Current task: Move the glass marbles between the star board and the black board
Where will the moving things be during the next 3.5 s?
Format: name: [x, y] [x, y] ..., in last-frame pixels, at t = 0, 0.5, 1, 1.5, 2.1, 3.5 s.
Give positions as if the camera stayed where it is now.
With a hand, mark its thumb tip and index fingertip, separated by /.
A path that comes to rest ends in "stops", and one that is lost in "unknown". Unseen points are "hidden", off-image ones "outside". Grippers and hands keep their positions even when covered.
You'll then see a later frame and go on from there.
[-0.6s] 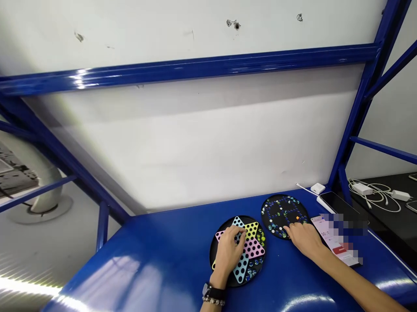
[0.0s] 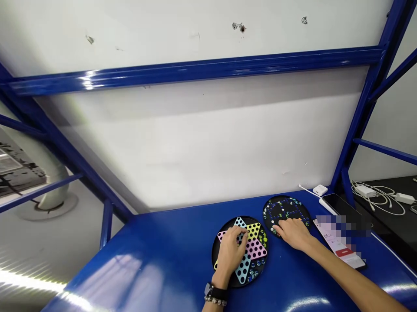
right hand: [277, 225]/[284, 232] [275, 231]/[282, 237] [245, 214]/[252, 217] [243, 217]/[245, 217] [247, 223]/[243, 221] [287, 213]/[282, 211]

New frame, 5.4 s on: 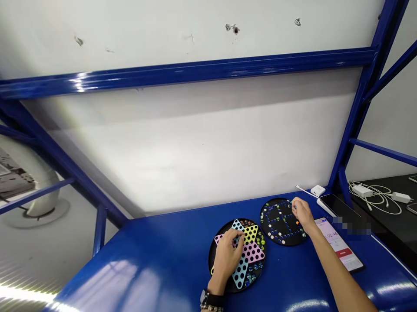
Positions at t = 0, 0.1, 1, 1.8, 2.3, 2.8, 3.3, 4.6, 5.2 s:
handful of light blue glass marbles: [294, 207] hidden hidden [293, 199] [291, 200] [289, 208] hidden [221, 229] [221, 227]
left hand: [242, 235]/[245, 238] [242, 235]/[245, 238] [242, 235]/[245, 239] [242, 235]/[245, 239] [242, 235]/[245, 238] [243, 236]/[246, 239] [240, 233]/[243, 235] [212, 232]/[214, 232] [212, 232]/[215, 232]
right hand: [292, 203]/[291, 209] [300, 201]/[298, 204] unknown

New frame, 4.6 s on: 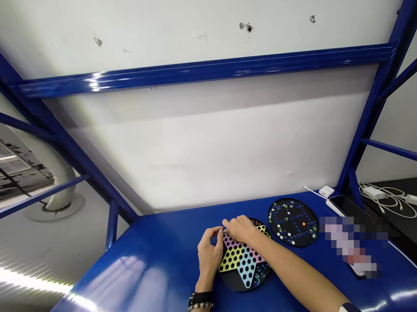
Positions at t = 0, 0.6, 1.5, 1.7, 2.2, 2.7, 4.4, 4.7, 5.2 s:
handful of clear white glass marbles: hidden hidden hidden hidden [272, 216] [298, 211] hidden [301, 203] hidden
right hand: [224, 232]/[226, 225] [223, 228]/[225, 226] [250, 215]/[247, 208] [267, 211]/[264, 210] [270, 215]/[269, 215] [294, 197]/[295, 205] unknown

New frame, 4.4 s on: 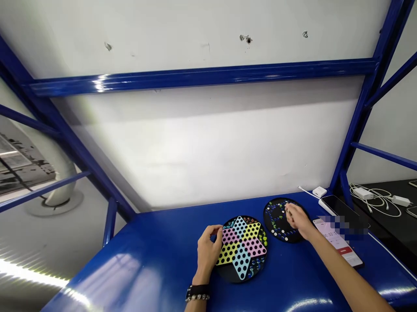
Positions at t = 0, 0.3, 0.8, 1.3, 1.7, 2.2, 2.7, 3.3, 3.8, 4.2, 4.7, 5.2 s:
handful of clear white glass marbles: hidden [295, 203] hidden hidden hidden hidden hidden [226, 273] stops

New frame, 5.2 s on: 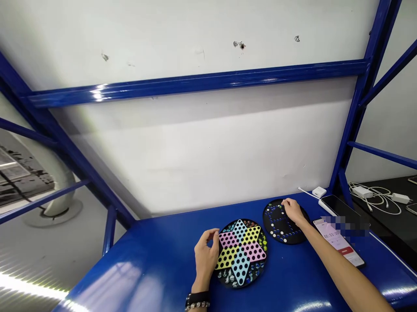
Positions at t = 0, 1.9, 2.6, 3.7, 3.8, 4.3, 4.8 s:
left hand: [217, 232]/[218, 232] [200, 235]/[208, 235] [200, 235]/[208, 235] [199, 235]/[208, 237] [200, 236]/[209, 237] stops
right hand: [284, 200]/[282, 205] [219, 259]/[211, 246] [216, 252]/[213, 249] [213, 255]/[209, 248] [217, 253]/[215, 246] [302, 225]/[298, 220] [235, 240]/[233, 240]

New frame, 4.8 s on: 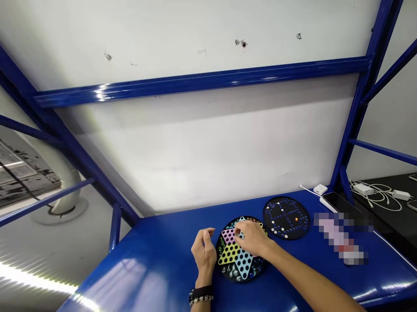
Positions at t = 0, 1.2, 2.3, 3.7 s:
round black board lid with printed top: [287, 218] [287, 218] [287, 218] [245, 246]
left hand: [206, 230]/[214, 231] [219, 239]/[222, 234] [222, 245]/[224, 234] [220, 233]/[221, 230]
right hand: [238, 235]/[236, 236] [279, 222]/[276, 225] [248, 230]/[244, 232] [259, 211]/[259, 217]

